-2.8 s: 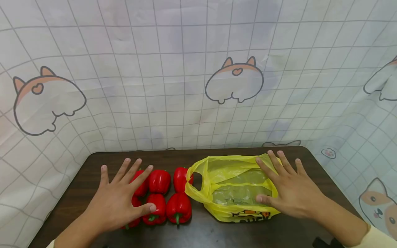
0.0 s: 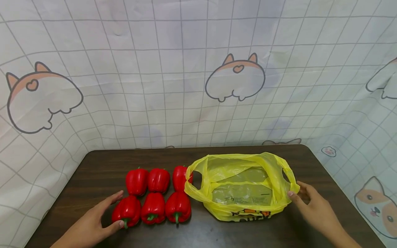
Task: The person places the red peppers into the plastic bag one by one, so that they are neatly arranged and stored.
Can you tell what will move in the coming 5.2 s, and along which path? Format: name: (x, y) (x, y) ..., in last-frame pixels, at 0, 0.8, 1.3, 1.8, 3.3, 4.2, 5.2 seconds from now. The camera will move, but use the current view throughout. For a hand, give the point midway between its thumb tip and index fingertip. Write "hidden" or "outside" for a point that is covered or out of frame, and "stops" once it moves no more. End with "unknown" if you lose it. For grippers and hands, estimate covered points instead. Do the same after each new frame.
red bell pepper: (127, 211) (127, 211) (127, 211) (127, 211) (127, 202) (145, 194) (166, 189)
left hand: (127, 202) (130, 202) (129, 203) (128, 204) (127, 194) (145, 187) (165, 182)

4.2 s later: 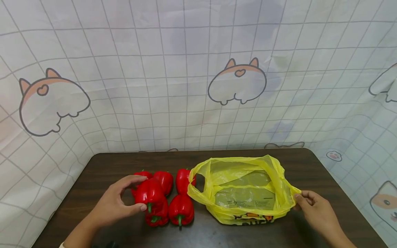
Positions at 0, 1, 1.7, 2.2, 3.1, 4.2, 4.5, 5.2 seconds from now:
red bell pepper: (149, 195) (170, 190) (184, 188) (192, 188) (205, 189) (219, 190) (222, 190) (224, 191)
left hand: (148, 189) (168, 184) (182, 183) (190, 183) (203, 184) (217, 184) (219, 184) (222, 185)

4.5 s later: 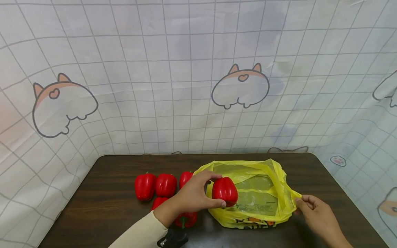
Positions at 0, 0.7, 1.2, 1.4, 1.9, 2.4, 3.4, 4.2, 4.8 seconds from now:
red bell pepper: (225, 192) (227, 193) (227, 196) (227, 196) (226, 202) (223, 202) stops
left hand: (222, 187) (225, 188) (226, 190) (226, 192) (225, 197) (224, 195) (203, 188) (178, 183) (163, 181)

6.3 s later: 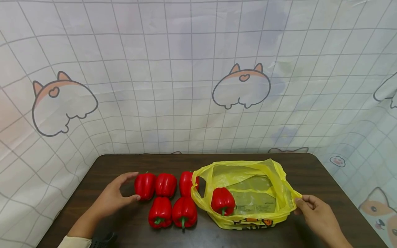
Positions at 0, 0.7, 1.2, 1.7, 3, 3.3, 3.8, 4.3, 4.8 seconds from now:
red bell pepper: (145, 186) (145, 186) (146, 186) (143, 182) (160, 173) (165, 173) (173, 174) (184, 174) (192, 174)
left hand: (141, 182) (143, 184) (144, 184) (142, 180) (157, 172) (162, 172) (171, 172) (180, 173) (189, 172)

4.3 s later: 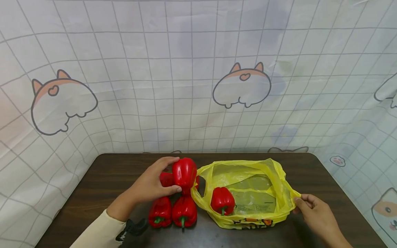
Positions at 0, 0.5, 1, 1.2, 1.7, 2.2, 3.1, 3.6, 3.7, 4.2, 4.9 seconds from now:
red bell pepper: (184, 174) (193, 174) (202, 175) (206, 174) (215, 175) (220, 175) (218, 173) (219, 173) (219, 173) (221, 176) (223, 176)
left hand: (180, 172) (189, 172) (197, 172) (201, 173) (211, 173) (216, 173) (216, 170) (218, 171) (217, 171) (215, 171) (211, 173)

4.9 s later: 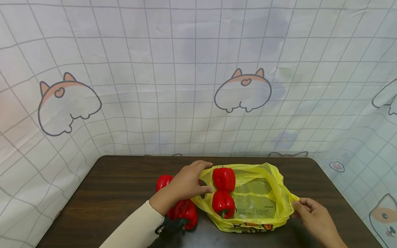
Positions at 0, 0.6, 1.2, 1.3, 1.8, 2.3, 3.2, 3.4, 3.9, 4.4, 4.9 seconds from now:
red bell pepper: (163, 214) (163, 214) (163, 214) (163, 214) (163, 214) (163, 214) (163, 214) (163, 214) (162, 214) (162, 205) (173, 201)
left hand: (212, 176) (194, 182) (180, 192) (179, 193) (170, 200) (163, 203) (160, 206) (160, 207) (159, 208) (158, 201) (169, 198)

